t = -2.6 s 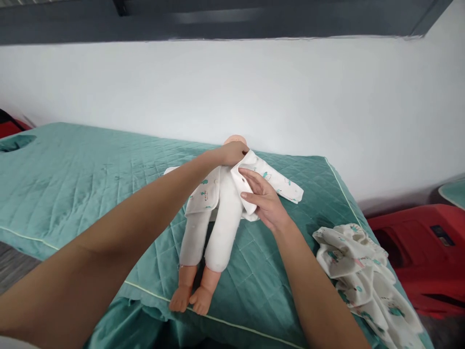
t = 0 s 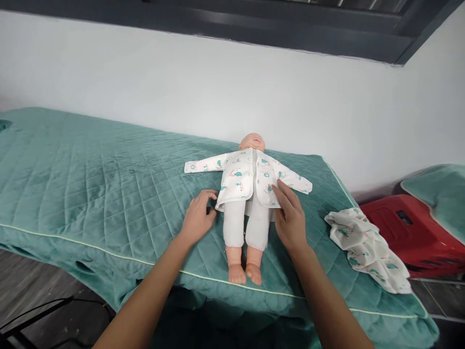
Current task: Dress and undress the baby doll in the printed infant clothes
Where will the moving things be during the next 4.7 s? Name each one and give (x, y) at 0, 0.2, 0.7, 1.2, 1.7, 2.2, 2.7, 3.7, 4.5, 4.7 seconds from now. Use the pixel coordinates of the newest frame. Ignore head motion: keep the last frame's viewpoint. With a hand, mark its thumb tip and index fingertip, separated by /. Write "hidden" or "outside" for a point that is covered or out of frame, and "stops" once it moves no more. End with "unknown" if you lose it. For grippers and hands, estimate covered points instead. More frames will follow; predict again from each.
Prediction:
baby doll: (249, 189) (249, 189) (250, 190) (254, 183) (255, 185) (254, 186) (254, 187) (254, 188) (256, 180) (256, 180)
printed infant shirt: (249, 177) (249, 178) (251, 178) (255, 171) (256, 172) (255, 173) (254, 174) (255, 176) (255, 170) (255, 170)
left hand: (210, 209)/(217, 201) (212, 206)/(216, 198) (222, 178)/(229, 180) (239, 156)/(248, 159) (239, 156)/(246, 160) (199, 152)/(204, 149) (191, 152)/(197, 149) (190, 154)/(185, 147) (242, 169)/(245, 163) (246, 173)/(249, 165)
right hand: (276, 204)/(271, 185) (269, 209)/(260, 190) (279, 179)/(275, 179) (276, 164)/(271, 162) (275, 167)/(268, 163) (297, 168)/(295, 165) (311, 171)/(309, 164) unknown

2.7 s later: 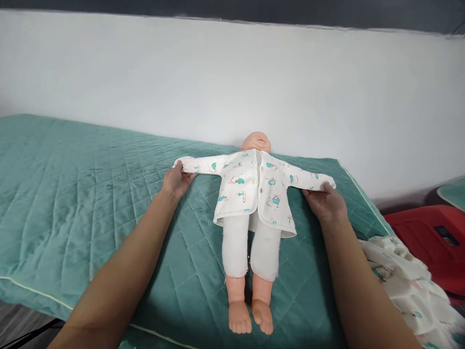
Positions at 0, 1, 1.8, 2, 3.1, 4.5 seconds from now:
printed infant shirt: (254, 186) (255, 187) (247, 191) (245, 191) (259, 249) hidden
left hand: (179, 161)/(185, 157) (176, 164)/(170, 157) (236, 187)/(240, 177) (240, 192)/(245, 180) (190, 187)/(188, 189) (212, 236)/(217, 232)

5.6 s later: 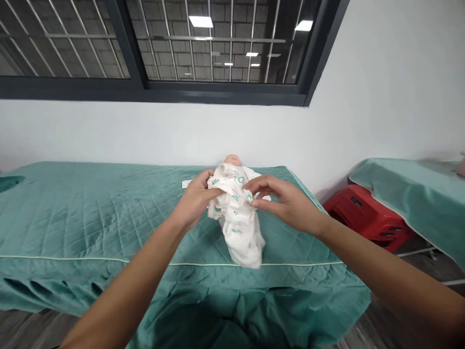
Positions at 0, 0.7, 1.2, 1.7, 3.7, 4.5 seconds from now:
printed infant pants: (238, 211) (200, 174) (174, 224) (211, 204) (223, 213) (233, 246)
left hand: (229, 190)/(227, 178) (192, 117)/(207, 103) (196, 144)/(193, 150) (219, 143)/(227, 157) (230, 192)/(237, 197) (243, 229)/(244, 229)
right hand: (250, 200)/(249, 188) (220, 122)/(226, 117) (211, 144)/(227, 150) (235, 127)/(244, 152) (237, 185)/(230, 186) (247, 227)/(242, 229)

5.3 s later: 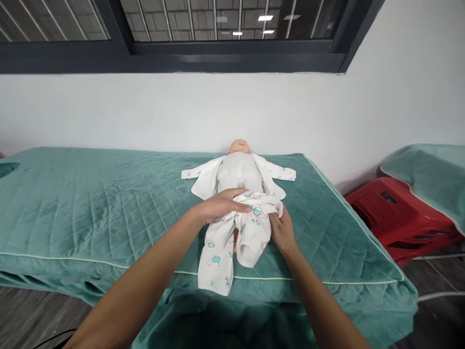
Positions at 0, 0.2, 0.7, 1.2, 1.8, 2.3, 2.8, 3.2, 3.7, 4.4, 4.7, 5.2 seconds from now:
printed infant pants: (237, 231) (240, 222) (238, 220) (237, 217) (232, 213) (229, 215) (234, 208) (233, 207) (237, 205) (244, 227) (249, 237) (238, 239)
left hand: (254, 212)/(259, 200) (256, 198)/(256, 193) (249, 196)/(248, 191) (243, 189)/(239, 186) (233, 193)/(233, 187) (228, 180)/(227, 183) (232, 191)/(232, 188) (227, 181)/(229, 180) (227, 188)/(228, 182) (237, 217)/(238, 213) (241, 234)/(239, 232) (221, 242)/(218, 250)
right hand: (269, 207)/(265, 204) (267, 194)/(264, 190) (261, 189)/(260, 190) (259, 189)/(260, 187) (231, 180)/(235, 184) (227, 199)/(226, 197) (232, 177)/(228, 179) (227, 194)/(224, 190) (230, 190)/(225, 184) (237, 210)/(240, 207) (239, 216)/(240, 214) (234, 226)/(242, 220)

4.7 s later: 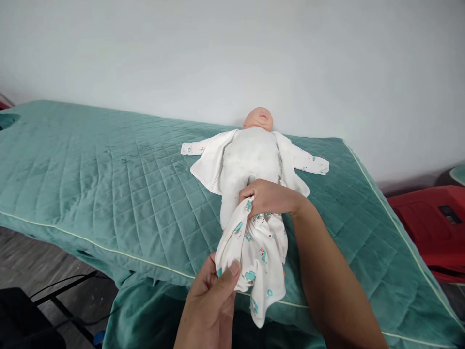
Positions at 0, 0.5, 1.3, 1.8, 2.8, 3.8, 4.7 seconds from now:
printed infant pants: (253, 252) (237, 248) (238, 243) (238, 215) (241, 210) stops
left hand: (240, 253)/(239, 240) (214, 250)/(210, 254) (213, 217)/(207, 224) (221, 169)/(223, 164) (221, 168)/(223, 165) (218, 186)/(218, 177) (246, 166)/(241, 173)
right hand: (243, 217)/(245, 214) (234, 229)/(247, 221) (240, 224)/(249, 210) (238, 201)/(232, 194) (242, 190)/(249, 187) (236, 183)/(234, 184) (257, 170)/(254, 172)

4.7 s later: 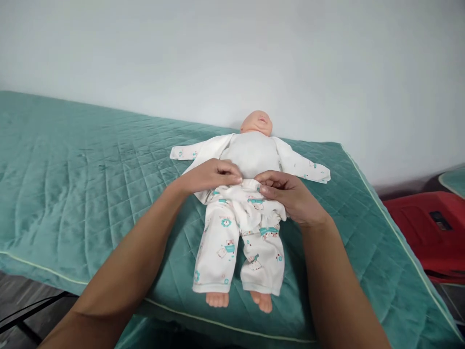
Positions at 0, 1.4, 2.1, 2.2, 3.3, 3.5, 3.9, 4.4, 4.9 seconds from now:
baby doll: (249, 173) (249, 173) (249, 173) (249, 173) (250, 182) stops
printed infant pants: (242, 231) (244, 216) (243, 221) (243, 221) (248, 217) stops
left hand: (245, 179)/(239, 185) (223, 152)/(223, 156) (218, 178)/(219, 174) (217, 177)/(218, 172) (223, 175)/(232, 165) (222, 172)/(231, 162) (222, 174)/(231, 164) (227, 177)/(232, 170) (227, 174)/(230, 167)
right hand: (259, 186)/(254, 186) (282, 163)/(287, 160) (277, 185)/(278, 176) (276, 193)/(277, 181) (272, 185)/(270, 176) (275, 185)/(274, 175) (279, 181)/(275, 178) (270, 188)/(269, 181) (270, 188)/(267, 180)

